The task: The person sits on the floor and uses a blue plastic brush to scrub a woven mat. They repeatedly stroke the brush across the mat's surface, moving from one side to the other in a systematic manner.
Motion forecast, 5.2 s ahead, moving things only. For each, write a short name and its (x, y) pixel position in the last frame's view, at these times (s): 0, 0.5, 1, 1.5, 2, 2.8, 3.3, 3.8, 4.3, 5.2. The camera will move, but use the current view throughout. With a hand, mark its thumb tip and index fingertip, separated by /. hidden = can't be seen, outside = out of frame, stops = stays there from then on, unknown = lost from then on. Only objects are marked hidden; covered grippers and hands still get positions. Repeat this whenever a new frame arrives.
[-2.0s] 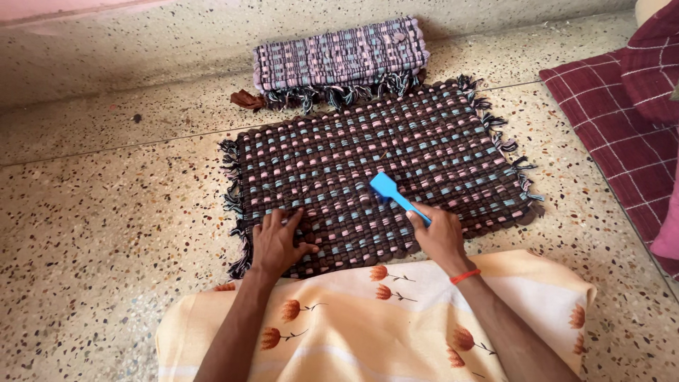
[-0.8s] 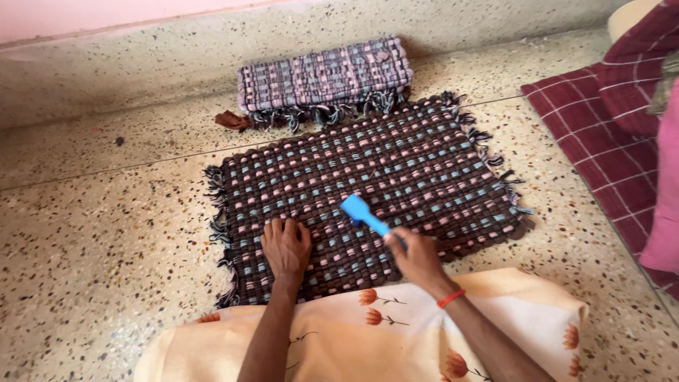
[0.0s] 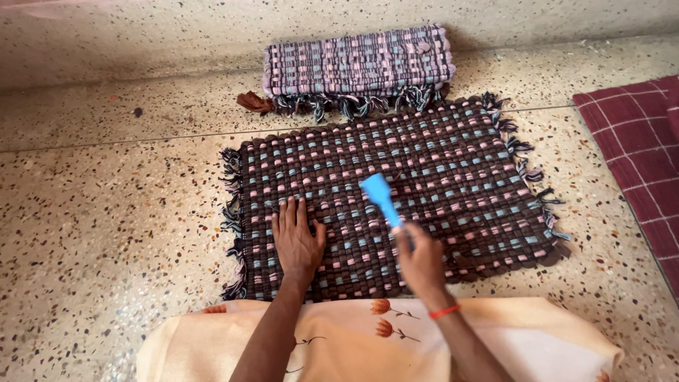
blue plastic brush: (385, 204) (355, 211) (349, 222) (371, 211) (356, 221) (363, 222) (398, 203) (366, 217) (397, 204) (380, 194)
left hand: (314, 222)/(299, 202) (312, 223)/(310, 207) (312, 225)/(309, 207) (311, 225)/(309, 207) (312, 225)/(310, 208) (312, 225)/(310, 208) (312, 225)/(310, 209) (312, 224)/(310, 209) (314, 224)/(310, 207) (321, 222)/(303, 200)
right hand: (397, 232)/(396, 234) (370, 240)/(369, 239) (365, 246)/(364, 247) (385, 233)/(383, 237) (370, 249)/(370, 251) (382, 240)/(378, 260) (408, 223)/(411, 239) (382, 240)/(383, 246) (407, 224)/(410, 232) (395, 216)/(388, 220)

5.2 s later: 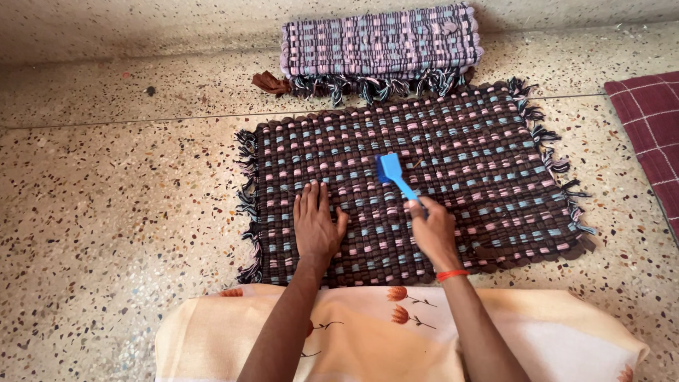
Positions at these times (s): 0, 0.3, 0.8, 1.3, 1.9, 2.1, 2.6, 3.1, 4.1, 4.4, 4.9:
blue plastic brush: (400, 181) (420, 177) (381, 189) (406, 184) (352, 194) (372, 191) (409, 185) (353, 187) (324, 196) (340, 195) (380, 192)
left hand: (338, 209)/(320, 185) (338, 209)/(320, 186) (338, 209)/(321, 186) (337, 210)/(321, 186) (338, 209)/(321, 187) (337, 209)/(322, 187) (338, 207)/(322, 186) (337, 209)/(322, 189) (319, 205)/(282, 189) (314, 206)/(293, 189) (319, 206)/(308, 186)
right hand: (414, 205)/(407, 209) (419, 199)/(420, 201) (393, 211)/(394, 210) (416, 208)/(415, 210) (365, 220)/(365, 218) (382, 214)/(381, 214) (419, 207)/(419, 209) (366, 210)/(365, 191) (335, 218)/(334, 196) (351, 216)/(349, 194) (390, 214)/(390, 194)

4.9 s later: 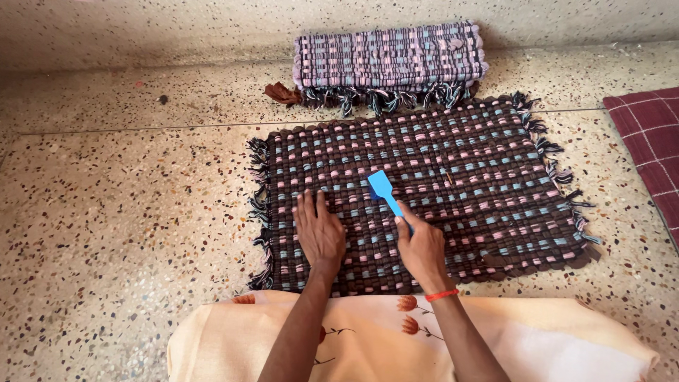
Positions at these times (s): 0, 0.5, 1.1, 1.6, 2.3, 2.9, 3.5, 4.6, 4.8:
blue plastic brush: (389, 198) (405, 199) (439, 195) (389, 185) (397, 181) stops
left hand: (328, 212)/(317, 192) (329, 214)/(325, 192) (330, 214)/(324, 192) (330, 214)/(324, 194) (374, 289)/(380, 297) (356, 275)/(349, 259) (367, 278)/(351, 243) (364, 238)/(335, 169) (369, 243)/(336, 178)
right hand: (399, 220)/(399, 200) (414, 222)/(414, 202) (445, 213)/(447, 197) (398, 206)/(399, 191) (404, 204)/(408, 187) stops

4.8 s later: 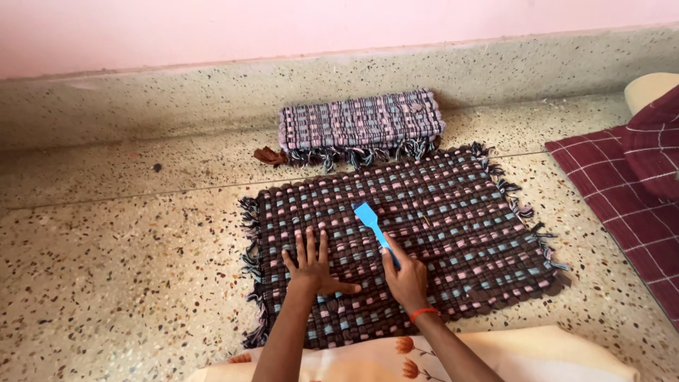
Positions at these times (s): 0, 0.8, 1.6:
blue plastic brush: (376, 228) (374, 203) (319, 202)
right hand: (384, 252)/(386, 235) (386, 216)/(385, 213) (327, 213)/(327, 206)

